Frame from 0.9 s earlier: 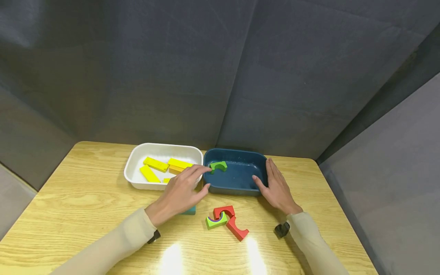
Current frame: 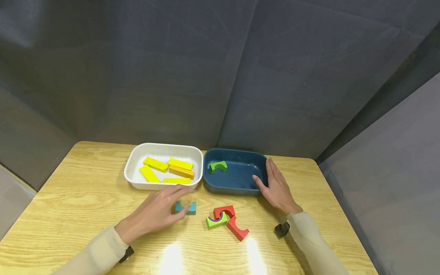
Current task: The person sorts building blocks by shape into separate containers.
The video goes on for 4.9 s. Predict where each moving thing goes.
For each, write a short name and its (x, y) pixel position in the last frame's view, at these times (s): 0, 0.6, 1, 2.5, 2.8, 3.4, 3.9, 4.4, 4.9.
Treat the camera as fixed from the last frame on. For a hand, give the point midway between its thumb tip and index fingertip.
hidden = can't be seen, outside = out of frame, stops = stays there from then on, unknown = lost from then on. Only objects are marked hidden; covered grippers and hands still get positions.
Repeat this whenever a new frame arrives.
teal arch block: (186, 209) (186, 209) (188, 208) (190, 202) (192, 196) (204, 181) (215, 171) (222, 166) (225, 167)
left hand: (199, 197) (200, 205) (200, 205) (201, 198) (203, 194) (215, 179) (226, 168) (232, 164) (234, 164)

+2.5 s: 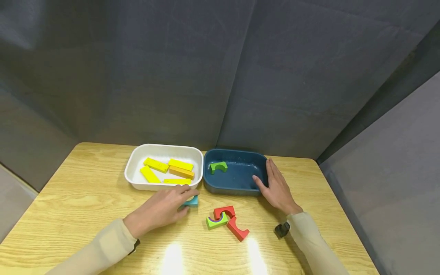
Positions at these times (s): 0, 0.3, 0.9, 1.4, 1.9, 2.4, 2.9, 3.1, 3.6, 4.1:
teal arch block: (190, 202) (192, 196) (204, 182) (215, 171) (222, 167) (225, 167) (225, 167) (220, 182) stops
left hand: (201, 199) (203, 194) (215, 179) (226, 168) (232, 164) (234, 164) (234, 164) (235, 166) (234, 167) (233, 170)

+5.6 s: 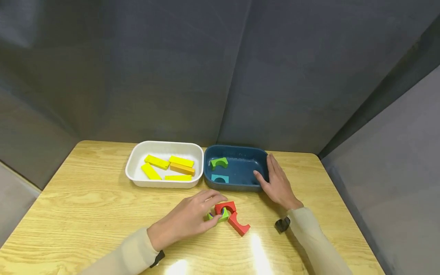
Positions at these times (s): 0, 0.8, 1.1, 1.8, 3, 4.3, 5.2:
red arch block: (238, 225) (238, 225) (238, 225) (243, 230) (244, 233) (241, 218) (237, 181)
left hand: (230, 207) (251, 223) (251, 226) (252, 227) (252, 229) (250, 214) (245, 180)

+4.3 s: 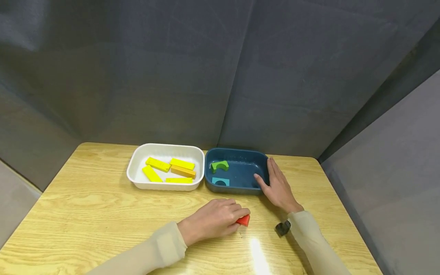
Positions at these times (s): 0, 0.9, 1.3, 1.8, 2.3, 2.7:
red arch block: (242, 220) (237, 184) (238, 173) (242, 163) (248, 161) hidden
left hand: (250, 217) (246, 183) (247, 172) (251, 163) (256, 161) unknown

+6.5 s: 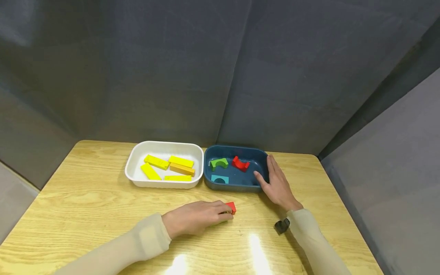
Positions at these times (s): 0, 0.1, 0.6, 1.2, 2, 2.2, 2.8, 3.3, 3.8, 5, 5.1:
green arch block with purple stripe: hidden hidden hidden (221, 229) (224, 231) (224, 230) (229, 218) (232, 201) (237, 183) (238, 170) (239, 170)
left hand: (228, 217) (228, 217) (229, 219) (229, 225) (235, 229) (235, 228) (238, 217) (242, 199) (247, 184) (247, 168) (247, 169)

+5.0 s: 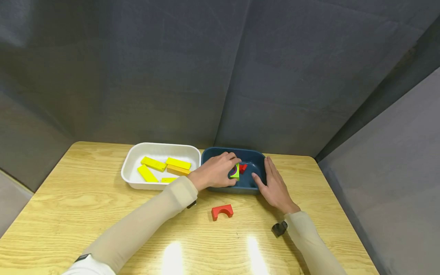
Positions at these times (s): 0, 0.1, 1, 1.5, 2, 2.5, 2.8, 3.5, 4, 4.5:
left hand: (245, 170) (244, 170) (243, 171) (243, 176) (243, 181) (238, 189) (233, 195) (229, 210) stops

